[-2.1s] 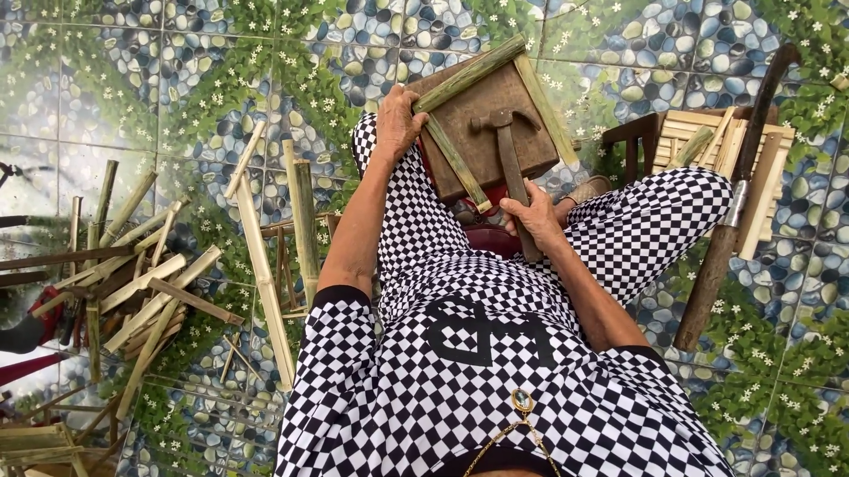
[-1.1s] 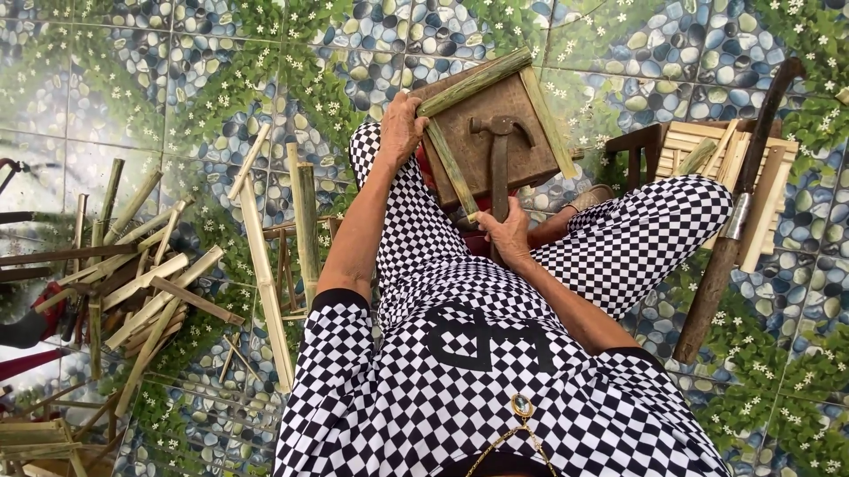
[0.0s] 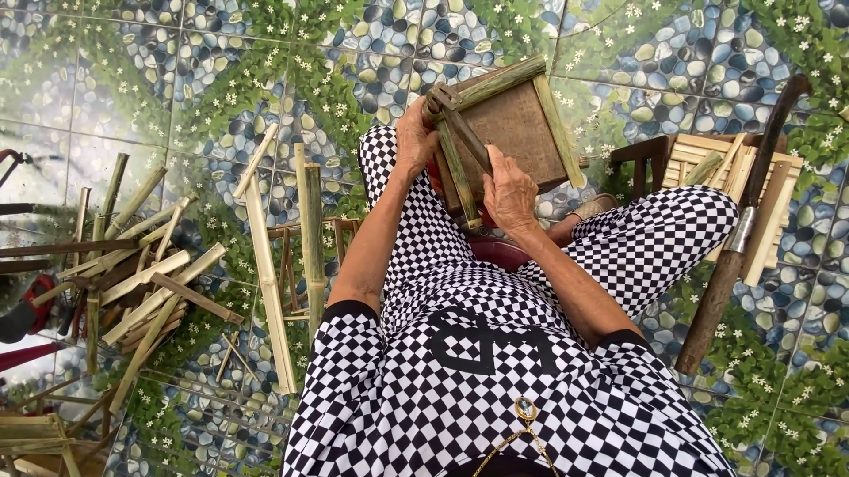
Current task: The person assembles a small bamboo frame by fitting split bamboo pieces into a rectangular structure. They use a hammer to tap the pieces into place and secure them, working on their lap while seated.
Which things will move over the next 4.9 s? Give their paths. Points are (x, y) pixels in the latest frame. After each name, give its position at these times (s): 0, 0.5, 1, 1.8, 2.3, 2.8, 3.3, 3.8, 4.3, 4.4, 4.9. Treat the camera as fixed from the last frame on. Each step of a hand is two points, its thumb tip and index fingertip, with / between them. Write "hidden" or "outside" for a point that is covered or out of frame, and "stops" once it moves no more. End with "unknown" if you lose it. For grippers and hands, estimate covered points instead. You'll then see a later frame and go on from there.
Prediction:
claw hammer with wooden handle: (470, 140) (467, 143) (468, 141) (470, 141) (468, 130) (517, 131) (589, 142) (558, 154) (479, 143) (468, 139) (468, 141)
left hand: (438, 135)/(431, 96) (437, 129)/(434, 107) (434, 122)/(434, 111) (440, 124)/(431, 119) (438, 125)/(433, 110) (439, 122)/(435, 106) (437, 119)/(433, 101) (431, 119)/(429, 101) (431, 119)/(430, 105) (431, 118)/(429, 107) (459, 174)/(430, 151)
right hand: (485, 174)/(489, 143) (483, 178)/(487, 149) (485, 169)/(492, 147) (488, 172)/(490, 145) (490, 166)/(491, 137) (513, 174)/(528, 153) (570, 175)/(579, 170) (547, 195)/(564, 182) (485, 169)/(496, 152) (479, 167)/(489, 146) (477, 171)/(489, 149)

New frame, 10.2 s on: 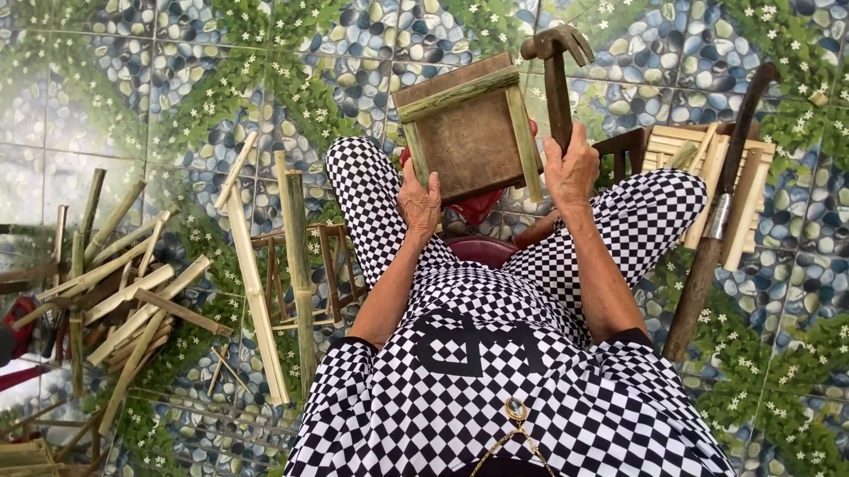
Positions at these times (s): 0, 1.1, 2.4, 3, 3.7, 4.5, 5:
claw hammer with wooden handle: (558, 103) (441, 138) (432, 120) (427, 115) (541, 122) (554, 169) (609, 144)
three-piece bamboo frame: (459, 94) (438, 100) (454, 77) (451, 76) (448, 83) (475, 53) (518, 174)
left hand: (434, 175)/(409, 158) (426, 180)/(404, 169) (430, 159)/(409, 144) (427, 158)/(407, 145) (424, 164)/(410, 163) (408, 155)/(404, 137) (409, 173)/(409, 162)
right hand: (544, 137)/(557, 133) (453, 169)/(462, 155) (447, 147)/(457, 134) (441, 141)/(452, 119) (520, 156)/(543, 140) (509, 195)/(525, 194) (536, 153)/(558, 159)

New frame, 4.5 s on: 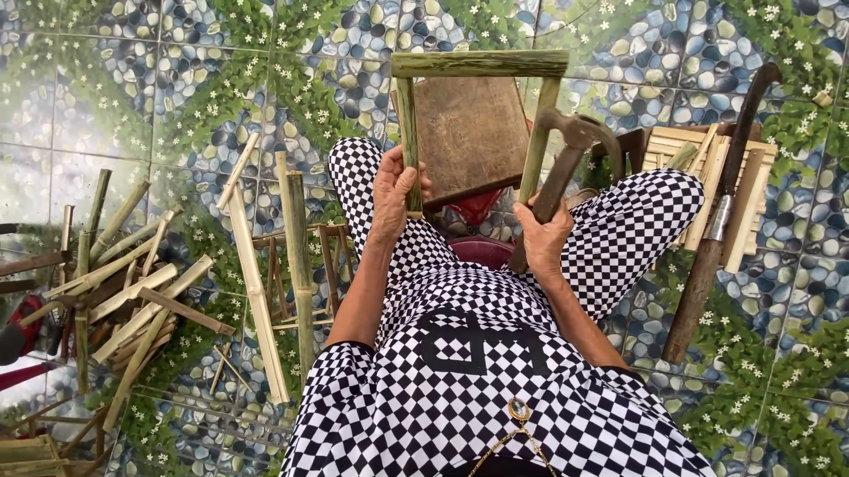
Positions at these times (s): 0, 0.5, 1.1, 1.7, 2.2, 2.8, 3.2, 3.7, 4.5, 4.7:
claw hammer with wooden handle: (558, 179) (611, 159) (617, 162) (633, 156) (565, 166) (557, 180) (577, 198) (549, 178) (521, 159) (517, 150)
three-piece bamboo frame: (479, 64) (523, 186) (526, 256) (523, 271) (440, 56) (451, 96) (468, 117) (440, 75) (382, 126) (375, 134)
left hand: (412, 166)/(408, 147) (414, 186)/(414, 175) (415, 210)/(428, 194) (427, 194)/(435, 186) (403, 166)/(404, 154) (417, 169)/(414, 158) (439, 196)/(428, 171) (415, 171)/(402, 146) (364, 212)/(360, 197) (358, 220)/(353, 207)
right hand: (513, 205)/(530, 204) (540, 164)/(563, 171) (541, 173)/(562, 175) (556, 162)/(588, 168) (516, 184)/(537, 183) (519, 199)/(537, 196) (536, 221)/(554, 219) (510, 198)/(525, 191) (502, 185)/(507, 176) (501, 174)/(513, 158)

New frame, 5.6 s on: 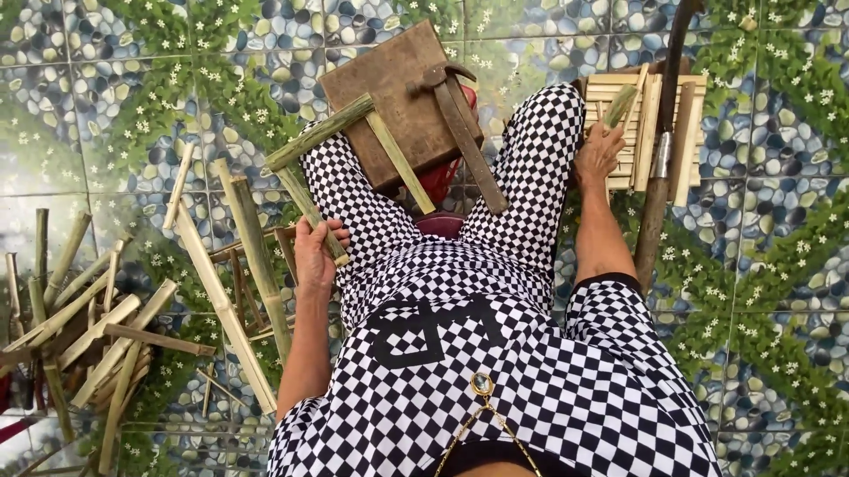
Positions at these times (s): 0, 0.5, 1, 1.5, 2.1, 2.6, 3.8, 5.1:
claw hammer with wooden handle: (462, 130) (462, 130) (462, 130) (462, 130) (462, 118) (472, 102) (486, 125) (499, 142)
three-piece bamboo frame: (320, 133) (351, 110) (340, 126) (329, 125) (345, 120) (386, 112) stops
short split bamboo slat: (616, 113) (643, 194) (483, 18) (366, 69) (395, 58) stops
left hand: (321, 221)/(318, 206) (338, 199)/(335, 185) (342, 214)/(336, 201) (332, 214)/(329, 201) (339, 214)/(333, 200) (347, 201)/(343, 184) (339, 195)/(344, 184) (337, 195)/(342, 185)
right hand: (602, 140)/(602, 113) (673, 182)/(655, 166) (541, 18)/(543, 19) (435, 32)/(417, 31) (466, 138)/(492, 123) (467, 142)/(481, 126) (508, 155)/(524, 141) (433, 98)/(456, 112)

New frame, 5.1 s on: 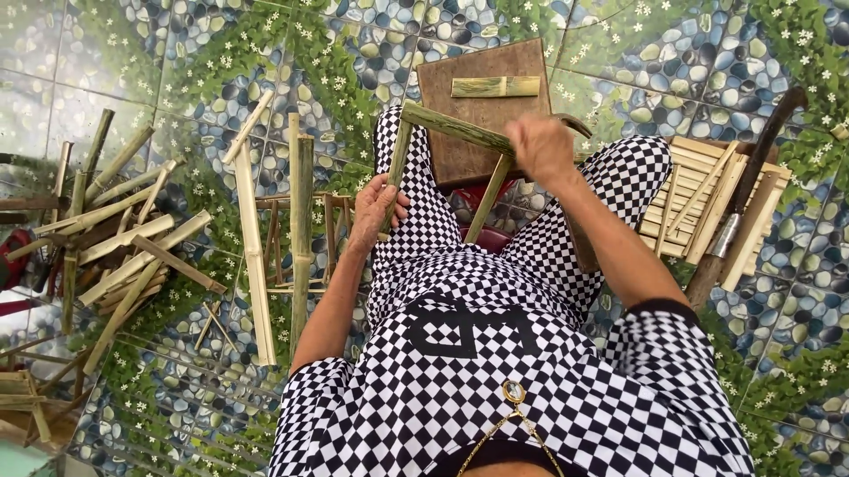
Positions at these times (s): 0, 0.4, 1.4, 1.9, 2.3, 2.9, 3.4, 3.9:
claw hammer with wooden handle: (568, 209) (568, 209) (568, 209) (568, 209) (568, 209) (568, 209) (581, 181) (587, 179)
three-piece bamboo frame: (459, 129) (462, 125) (534, 96) (525, 122) (511, 130) (510, 128) (502, 136) (495, 136)
left hand: (391, 185)/(397, 177) (391, 181)/(398, 175) (455, 154)/(452, 138) (437, 130)/(437, 109) (425, 115)/(432, 95) (479, 207)/(473, 190) (465, 207)/(454, 198) (453, 201)/(442, 186)
right hand: (508, 124)/(525, 143) (483, 194)/(496, 192) (550, 175)/(585, 150) (487, 198)/(503, 180) (465, 198)/(467, 183) (477, 209)/(477, 197) (551, 199)/(573, 179) (544, 188)/(552, 188)

